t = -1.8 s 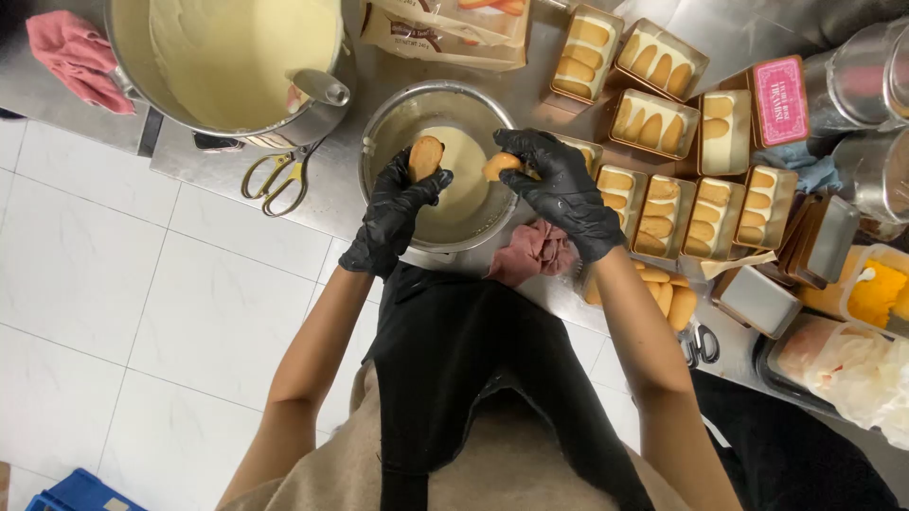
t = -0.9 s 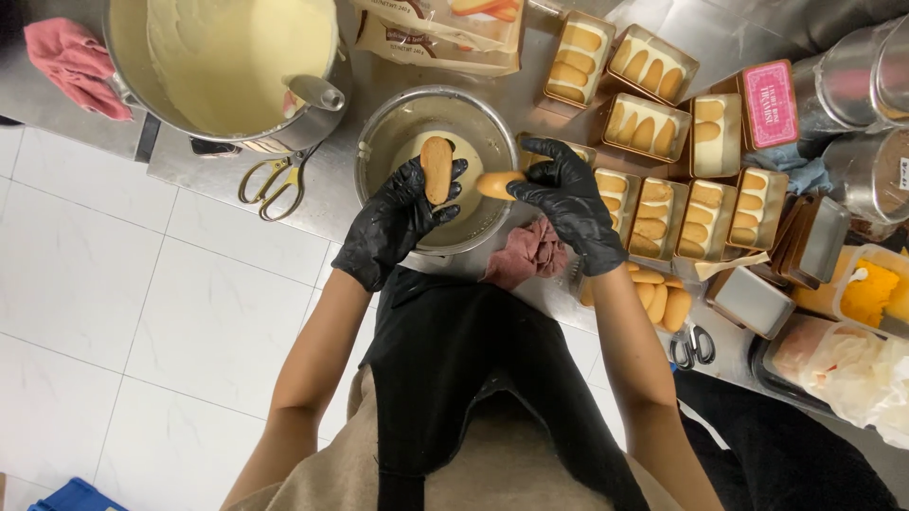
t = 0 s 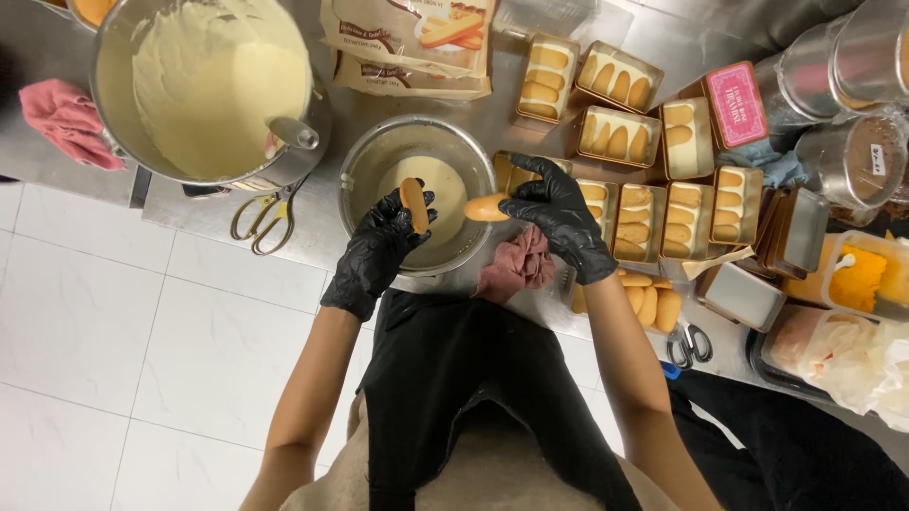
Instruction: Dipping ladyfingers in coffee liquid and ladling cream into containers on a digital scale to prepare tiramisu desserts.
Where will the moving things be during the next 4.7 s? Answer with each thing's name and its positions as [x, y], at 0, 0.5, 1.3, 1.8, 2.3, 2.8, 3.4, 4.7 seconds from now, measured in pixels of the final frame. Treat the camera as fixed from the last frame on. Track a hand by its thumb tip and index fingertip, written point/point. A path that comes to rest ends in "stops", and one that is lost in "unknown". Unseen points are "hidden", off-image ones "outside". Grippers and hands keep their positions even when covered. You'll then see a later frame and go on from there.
ladyfinger biscuit: [489, 207] [700, 134] [674, 144] [679, 135] stops
ladyfinger biscuit: [415, 204] [390, 201] [382, 204] [397, 203] [457, 202] [468, 193] [715, 113] [681, 173]
left hand: [403, 213]/[412, 188] [400, 206]/[406, 182] [407, 209]/[409, 183] [423, 209]/[422, 180] [482, 221]/[462, 168] [463, 214]/[451, 171] [432, 220]/[423, 182] [446, 222]/[438, 185]
right hand: [506, 209]/[515, 161] [730, 144]/[743, 128] [691, 161]/[707, 155] [677, 156]/[699, 150] [586, 171]/[572, 142] [504, 192]/[500, 166] [748, 115]/[750, 94] [709, 156]/[714, 150]

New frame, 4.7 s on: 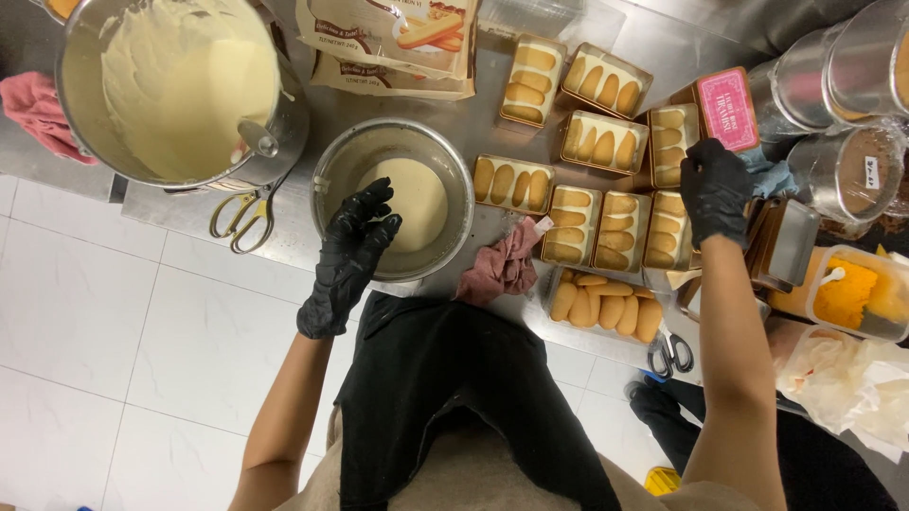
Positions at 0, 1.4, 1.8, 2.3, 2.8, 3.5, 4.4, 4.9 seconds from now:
dusty pink cloth: [500, 264] [482, 289] stops
small steel bowl of cream: [392, 200] [392, 200] [392, 200] [392, 200] [392, 200] [392, 200] [421, 214] [297, 277]
clear plastic scrap: hidden [522, 239] [511, 239] [497, 278] [351, 325] hidden hidden hidden
left hand: [394, 226]/[386, 188] [484, 277]/[492, 286] [470, 282]/[467, 270] [481, 280]/[485, 275] [342, 327]/[349, 312] [345, 250]/[341, 238] [356, 251]/[351, 237] [255, 344]/[254, 329]
right hand: [685, 160]/[690, 153] [494, 274]/[496, 264] [507, 262]/[511, 229] [494, 298]/[495, 277] [427, 321]/[418, 298] [446, 317]/[434, 296] [465, 258]/[458, 255] [453, 275]/[439, 256]

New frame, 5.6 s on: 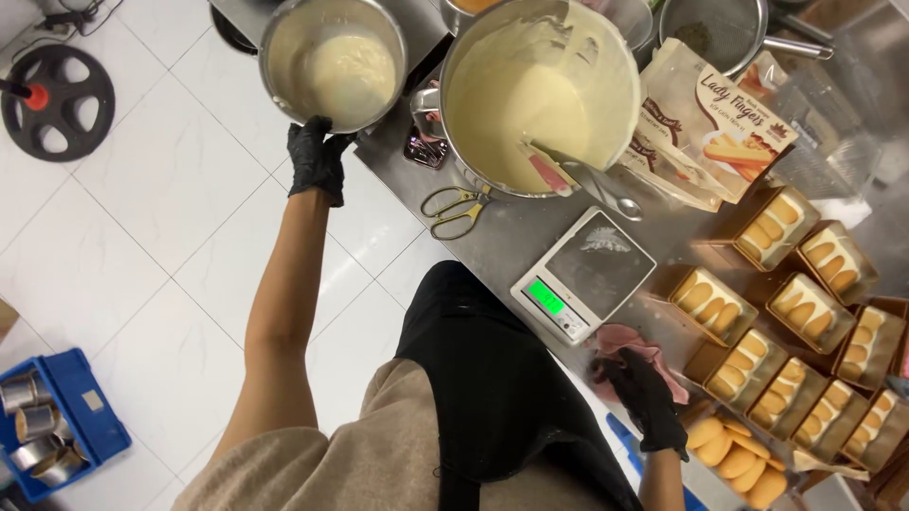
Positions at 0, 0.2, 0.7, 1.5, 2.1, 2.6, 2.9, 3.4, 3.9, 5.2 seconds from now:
dusty pink cloth: [632, 358] [631, 361] [653, 367] [653, 367] [653, 367] [653, 367] [672, 354] [652, 354] stops
small steel bowl of cream: [334, 61] [349, 39] stops
rectangular gold tin with ladyfingers: [710, 307] [710, 307] [704, 309] [630, 293] [629, 264] stops
steel ladle: [575, 172] [575, 172] [575, 172] [575, 172] [575, 172] [575, 172] [575, 172] [575, 172] [575, 172] [595, 145]
large steel pot of cream: [537, 97] [537, 97] [537, 97] [537, 97] [537, 97] [537, 97] [537, 97] [537, 97] [537, 97] [553, 124]
left hand: [321, 119]/[314, 113] [335, 100]/[330, 91] [363, 183]/[364, 175] [539, 284]/[546, 272] [556, 281]/[563, 272] [562, 267]/[574, 259] [537, 266]/[545, 256] [538, 277]/[541, 270] [441, 170]/[412, 139] [480, 186]/[476, 176]
right hand: [620, 368]/[613, 360] [606, 367]/[610, 358] [699, 324]/[676, 319] [619, 314]/[602, 314] [606, 345]/[610, 346] [606, 335]/[623, 331] [636, 356]/[653, 344] [601, 323]/[623, 331] [630, 301]/[655, 270] [667, 159]/[659, 142]

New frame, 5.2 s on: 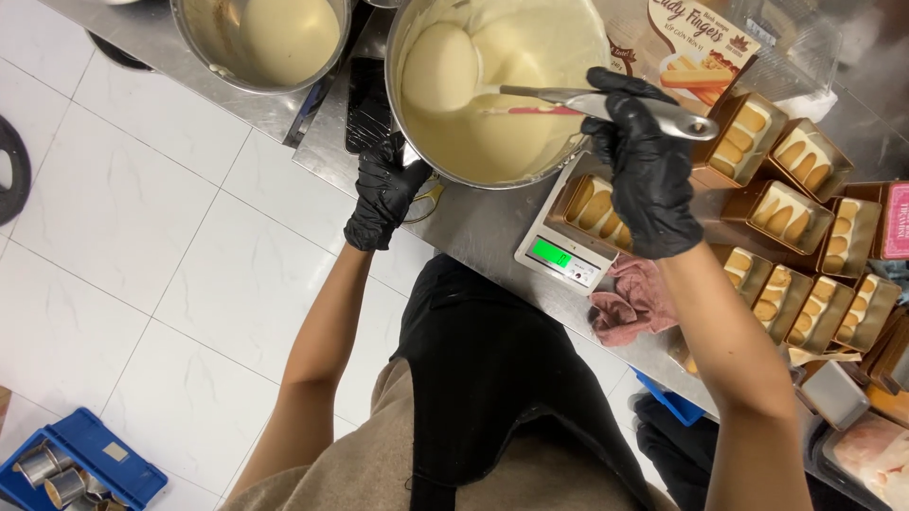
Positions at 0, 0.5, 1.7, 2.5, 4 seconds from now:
steel ladle: [547, 95] [581, 122] [700, 224] [693, 281] [701, 276]
large steel pot of cream: [497, 78] [497, 74] [486, 71] [467, 69] [464, 74]
left hand: [430, 161]/[424, 150] [426, 157]/[425, 142] [419, 152]/[408, 103] [405, 144]/[395, 96] [401, 140]/[401, 104]
right hand: [622, 103]/[612, 85] [679, 174]/[677, 139] [847, 300]/[834, 271] [754, 361]/[754, 340] [776, 372]/[776, 349]

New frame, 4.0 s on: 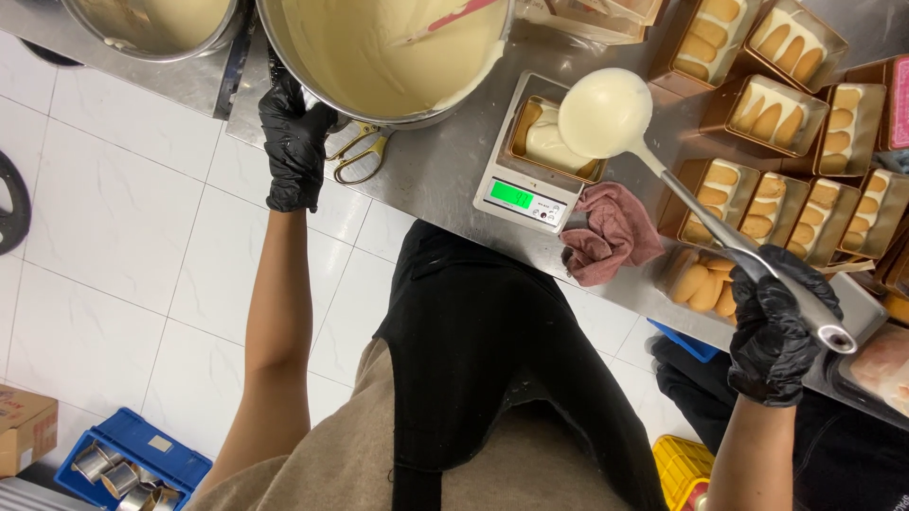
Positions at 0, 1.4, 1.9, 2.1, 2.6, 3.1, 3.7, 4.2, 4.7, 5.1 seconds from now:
steel ladle: [685, 196] [660, 204] [681, 188] [685, 187] [670, 201] [641, 223] [661, 212] [685, 198] [728, 193] [736, 197]
left hand: [334, 102]/[325, 62] [333, 102]/[327, 69] [332, 95]/[326, 81] [330, 94]/[323, 96] [329, 95]/[324, 89] [329, 105]/[326, 73] [330, 101]/[327, 90] [332, 97]/[328, 89] [342, 106]/[319, 52] [343, 108]/[322, 54]
right hand: [773, 285]/[773, 261] [715, 290]/[719, 276] [761, 287]/[763, 287] [775, 294]/[778, 289] [735, 297]/[738, 287] [681, 323]/[682, 297] [711, 315]/[719, 306] [768, 300]/[777, 288] [850, 317]/[840, 304] [855, 305]/[851, 288]

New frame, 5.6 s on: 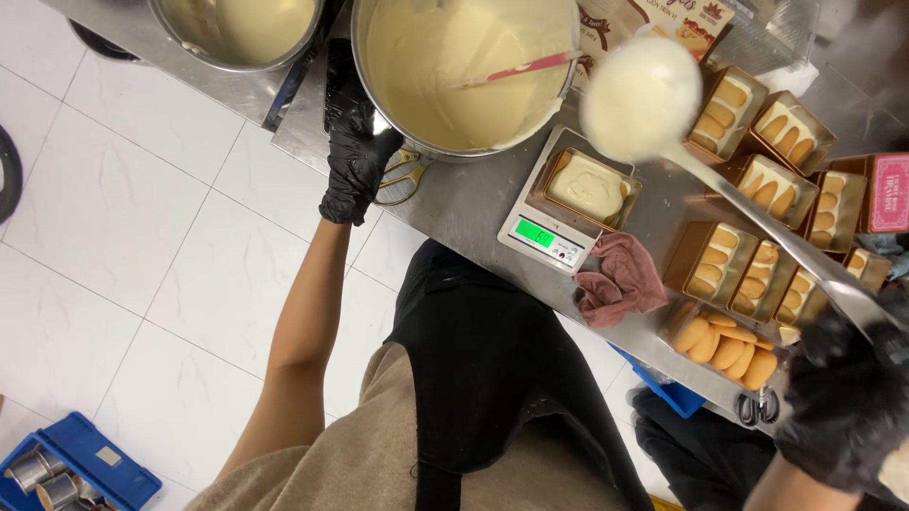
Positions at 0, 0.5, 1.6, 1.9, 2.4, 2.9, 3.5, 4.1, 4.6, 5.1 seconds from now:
rectangular gold tin with ladyfingers: [589, 189] [589, 189] [619, 230] [627, 248] [679, 288] [705, 302] [694, 315] [713, 332] [714, 324] [689, 274]
steel ladle: [753, 210] [488, 119] stops
left hand: [398, 135]/[397, 108] [386, 180]/[354, 145] [553, 249]/[599, 184] [559, 269]/[592, 197] [607, 311]/[635, 229] [620, 329]/[653, 243] [612, 338]/[648, 257] [621, 328]/[684, 260] [628, 332]/[685, 254] [616, 265]/[693, 218]
right hand: [860, 329]/[854, 308] [559, 201]/[554, 160] [593, 280]/[604, 256] [601, 292]/[662, 239] [650, 332]/[725, 262] [667, 351]/[746, 279] [655, 363]/[733, 298] [688, 358]/[729, 304] [640, 362]/[723, 303] [629, 303]/[706, 283]

